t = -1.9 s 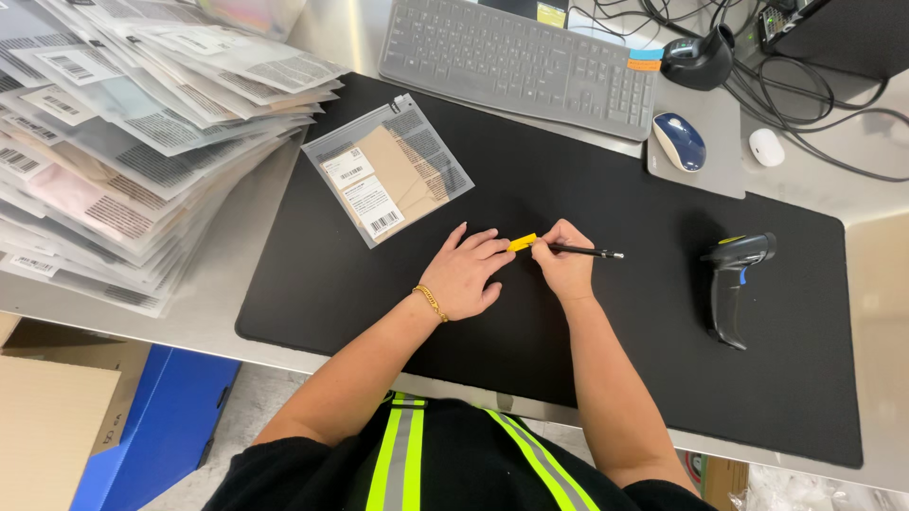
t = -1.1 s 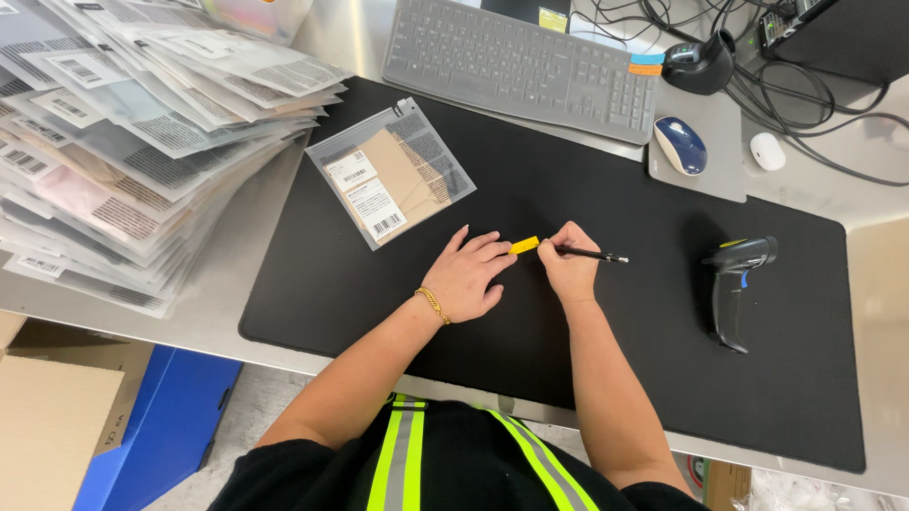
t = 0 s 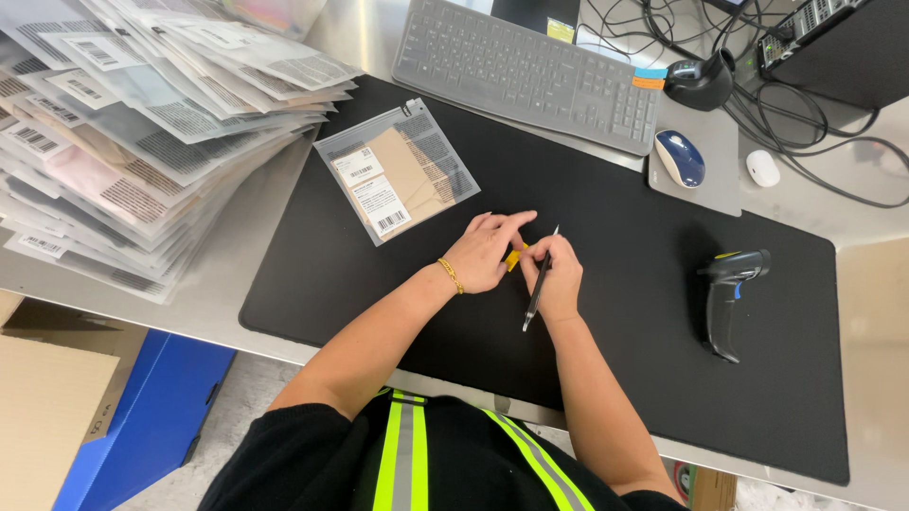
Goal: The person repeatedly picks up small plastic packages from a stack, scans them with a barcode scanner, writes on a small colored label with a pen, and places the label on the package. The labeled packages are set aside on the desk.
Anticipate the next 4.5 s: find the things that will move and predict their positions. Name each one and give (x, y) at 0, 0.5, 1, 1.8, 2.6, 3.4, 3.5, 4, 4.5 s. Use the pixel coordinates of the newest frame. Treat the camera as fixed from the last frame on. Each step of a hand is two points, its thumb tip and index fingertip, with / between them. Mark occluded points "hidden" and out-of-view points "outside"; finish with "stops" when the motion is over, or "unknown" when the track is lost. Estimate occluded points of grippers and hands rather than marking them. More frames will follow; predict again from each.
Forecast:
black pen: (540, 281) (429, 203) (449, 180) (698, 307) (884, 358) (853, 296) (771, 299) (668, 332) (585, 335)
black barcode scanner: (724, 295) (724, 295) (724, 295) (724, 295) (724, 295) (724, 295) (724, 295) (628, 280) (557, 292)
clear pouch with beige item: (396, 170) (396, 170) (385, 165) (585, 255) (828, 318) hidden hidden hidden (871, 304)
clear pouch with white item: hidden hidden hidden hidden (397, 232) (460, 225) (458, 219) (464, 201) (471, 201)
yellow sticky label: (517, 255) (385, 207) (373, 214) (553, 295) (809, 340) hidden hidden hidden (872, 330)
left hand: (503, 265)/(534, 214) (418, 303)/(419, 254) (415, 268)/(392, 218) (329, 81)/(323, 88) (467, 257)/(458, 234) (455, 290)/(463, 253) (459, 287)/(463, 245) (452, 314)/(457, 280) (491, 339)/(503, 303)
right hand: (527, 253)/(541, 257) (400, 198)/(421, 190) (435, 173)/(462, 165) (636, 274)/(665, 282) (868, 351)/(898, 357) (829, 280)/(865, 283) (742, 291)/(788, 296) (635, 302)/(654, 302) (557, 306)/(575, 303)

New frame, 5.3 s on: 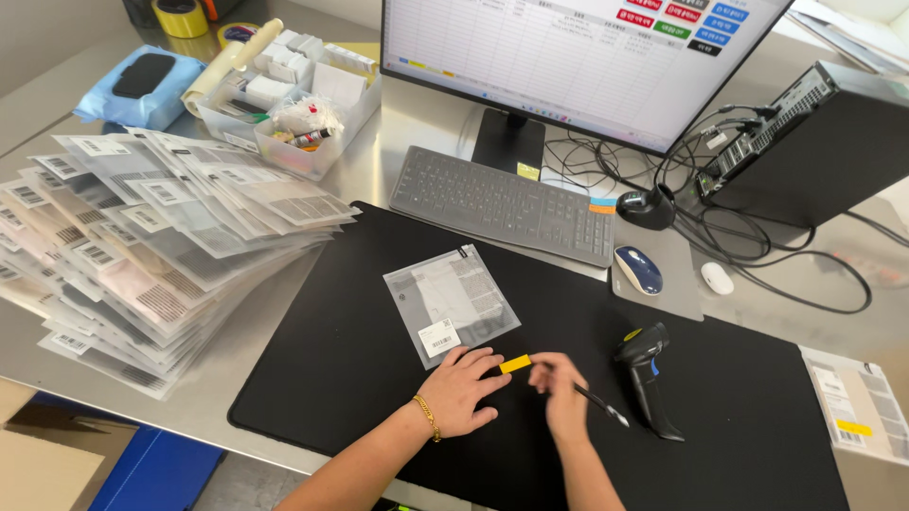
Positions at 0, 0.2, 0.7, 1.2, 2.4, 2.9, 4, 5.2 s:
black pen: (591, 397) (573, 381) (563, 373) (562, 373) (568, 370) (577, 370) (571, 377) (573, 398)
right hand: (566, 365)/(538, 362) (525, 367)/(523, 363) (522, 364)/(527, 369) (521, 366)/(527, 371) (526, 367)/(531, 372) (534, 359)/(537, 363) (530, 368)/(534, 371) (551, 358)/(543, 348)

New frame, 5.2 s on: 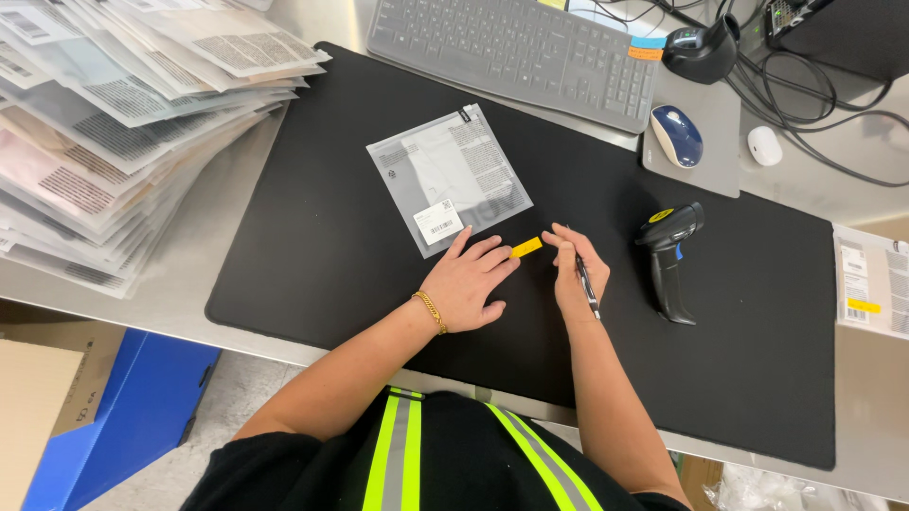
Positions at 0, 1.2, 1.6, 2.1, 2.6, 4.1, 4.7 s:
black pen: (585, 282) (475, 215) (468, 217) (525, 197) (650, 328) hidden (619, 277)
black barcode scanner: (666, 254) (666, 254) (666, 254) (666, 254) (666, 254) (666, 254) (625, 250)
clear pouch with white item: (449, 179) (449, 179) (449, 179) (451, 171) (576, 236) hidden hidden
clear pouch with beige item: hidden hidden hidden hidden hidden (176, 33) (390, 178)
yellow sticky label pad: (525, 247) (500, 268) (500, 268) (500, 268) (500, 268) (500, 268) (472, 268)
yellow sticky label: (525, 247) (432, 214) (429, 215) (440, 222) (579, 297) hidden hidden
left hand: (499, 306)/(513, 261) (451, 289)/(452, 246) (461, 269)/(438, 217) (452, 252)/(429, 217) (538, 307)/(534, 299) (203, 37)/(210, 46) (475, 293)/(469, 255)
right hand: (565, 239)/(557, 227) (448, 202)/(467, 193) (449, 206)/(470, 196) (495, 178)/(522, 165) (633, 271)/(667, 288) (718, 265)/(753, 277) (600, 278)/(628, 277)

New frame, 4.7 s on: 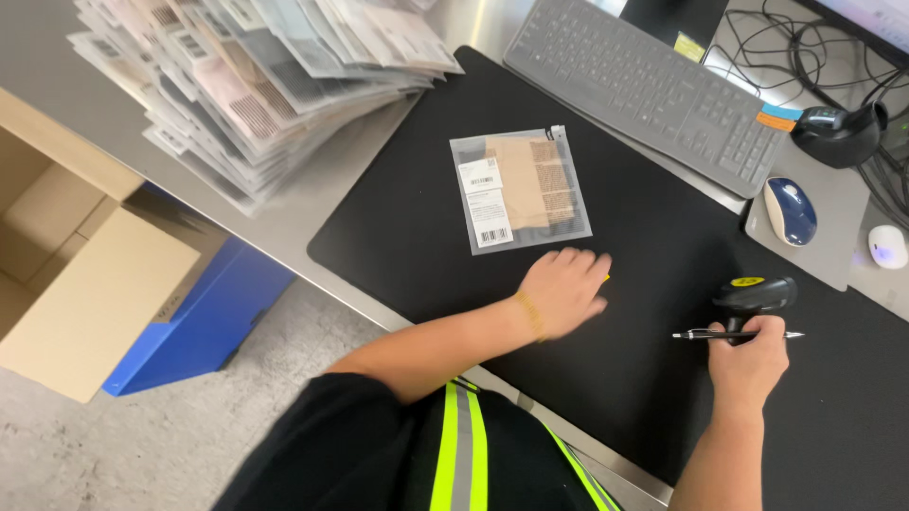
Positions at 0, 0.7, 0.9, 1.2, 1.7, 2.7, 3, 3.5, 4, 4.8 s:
black pen: (736, 335) (595, 323) (680, 318) (718, 331) (659, 313) (658, 299) (658, 297) (664, 298) stops
black barcode scanner: (747, 312) (570, 291) (691, 279) (732, 310) stops
left hand: (591, 305)/(594, 270) (491, 287)/(501, 254) (547, 325)/(572, 288) (567, 331)/(595, 296) (562, 320)/(592, 287) (572, 315)/(600, 285) stops
right hand: (714, 331)/(746, 338) (570, 304)/(594, 300) (661, 309)/(696, 314) (698, 319)/(740, 330) (622, 278)/(604, 277) (616, 278)/(620, 286) (618, 278)/(622, 284) (623, 280)/(626, 287) (627, 279)/(624, 278) (621, 281)/(626, 286)

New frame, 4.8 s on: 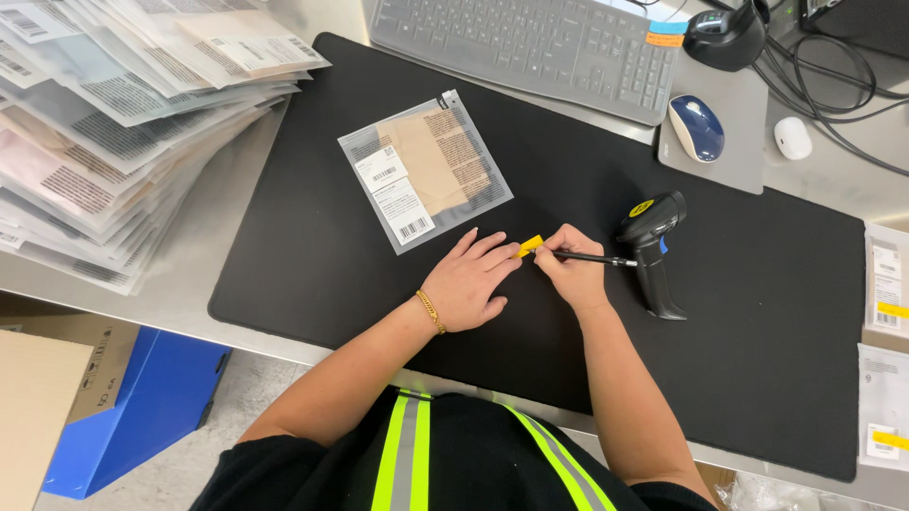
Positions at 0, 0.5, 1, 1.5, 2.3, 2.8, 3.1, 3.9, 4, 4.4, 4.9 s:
black pen: (588, 257) (591, 258) (596, 254) (597, 264) (557, 288) (429, 209) (465, 192) (829, 292) (842, 318) (882, 329) (687, 292)
clear pouch with beige item: (425, 172) (425, 172) (425, 172) (425, 172) (425, 172) (425, 172) (406, 168) (789, 235) (808, 272) (857, 300) (825, 279)
yellow sticky label pad: (528, 247) (529, 246) (529, 247) (528, 248) (513, 260) stops
yellow sticky label: (528, 247) (528, 247) (528, 247) (528, 247) (520, 263) (392, 218) (387, 219) (732, 263) (758, 285) (818, 319) (793, 294)
left hand: (501, 303)/(517, 263) (502, 303)/(518, 262) (501, 303)/(517, 263) (501, 302)/(517, 263) (503, 283)/(531, 225) (428, 275)/(410, 228) (438, 267)/(401, 216) (424, 257)/(403, 207) (430, 258)/(409, 210) (451, 259)/(436, 213) (247, 57)/(244, 57)
right hand: (541, 248)/(547, 252) (543, 247)/(550, 253) (548, 245)/(554, 250) (565, 234)/(561, 231) (533, 255)/(557, 251) (417, 204)/(436, 193) (445, 189)/(471, 178) (809, 265)/(850, 280) (823, 300)/(862, 317) (763, 234)/(798, 246) (677, 261)/(697, 271)

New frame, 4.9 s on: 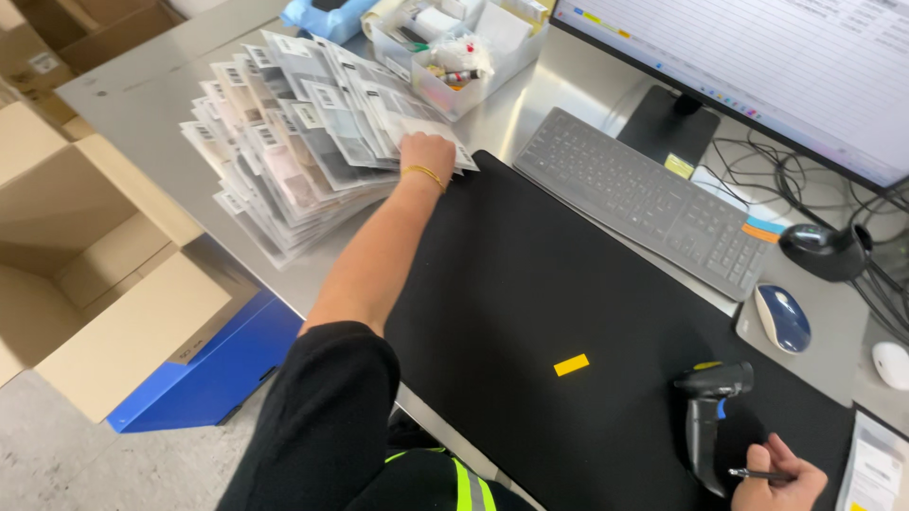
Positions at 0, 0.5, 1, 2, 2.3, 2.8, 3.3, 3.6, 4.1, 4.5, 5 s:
black pen: (764, 474) (718, 419) (699, 419) (622, 386) (679, 395) (649, 410) (630, 400) (617, 388) (632, 385) stops
black barcode scanner: (707, 412) (728, 398) (660, 369) (610, 346) (690, 368) (694, 379) stops
clear pouch with beige item: (419, 131) (444, 134) (508, 238) (520, 271) (531, 267) stops
yellow sticky label pad: (571, 365) (571, 365) (571, 365) (571, 365) (571, 365) (586, 358) (578, 359) (586, 352) stops
left hand: (447, 151)/(444, 151) (459, 155)/(455, 149) (464, 266)/(492, 262) (471, 266)/(486, 281) (486, 288)/(516, 290) (548, 402)/(581, 368) (530, 402)/(560, 364) (538, 396)/(572, 357) stops
right hand: (758, 436)/(779, 456) (690, 408)/(740, 415) (659, 384)/(677, 385) (600, 367)/(630, 367) (657, 381)/(695, 391) (629, 369)/(604, 366) (582, 365)/(585, 370) (584, 362)/(591, 369) (591, 357)/(596, 363) stops

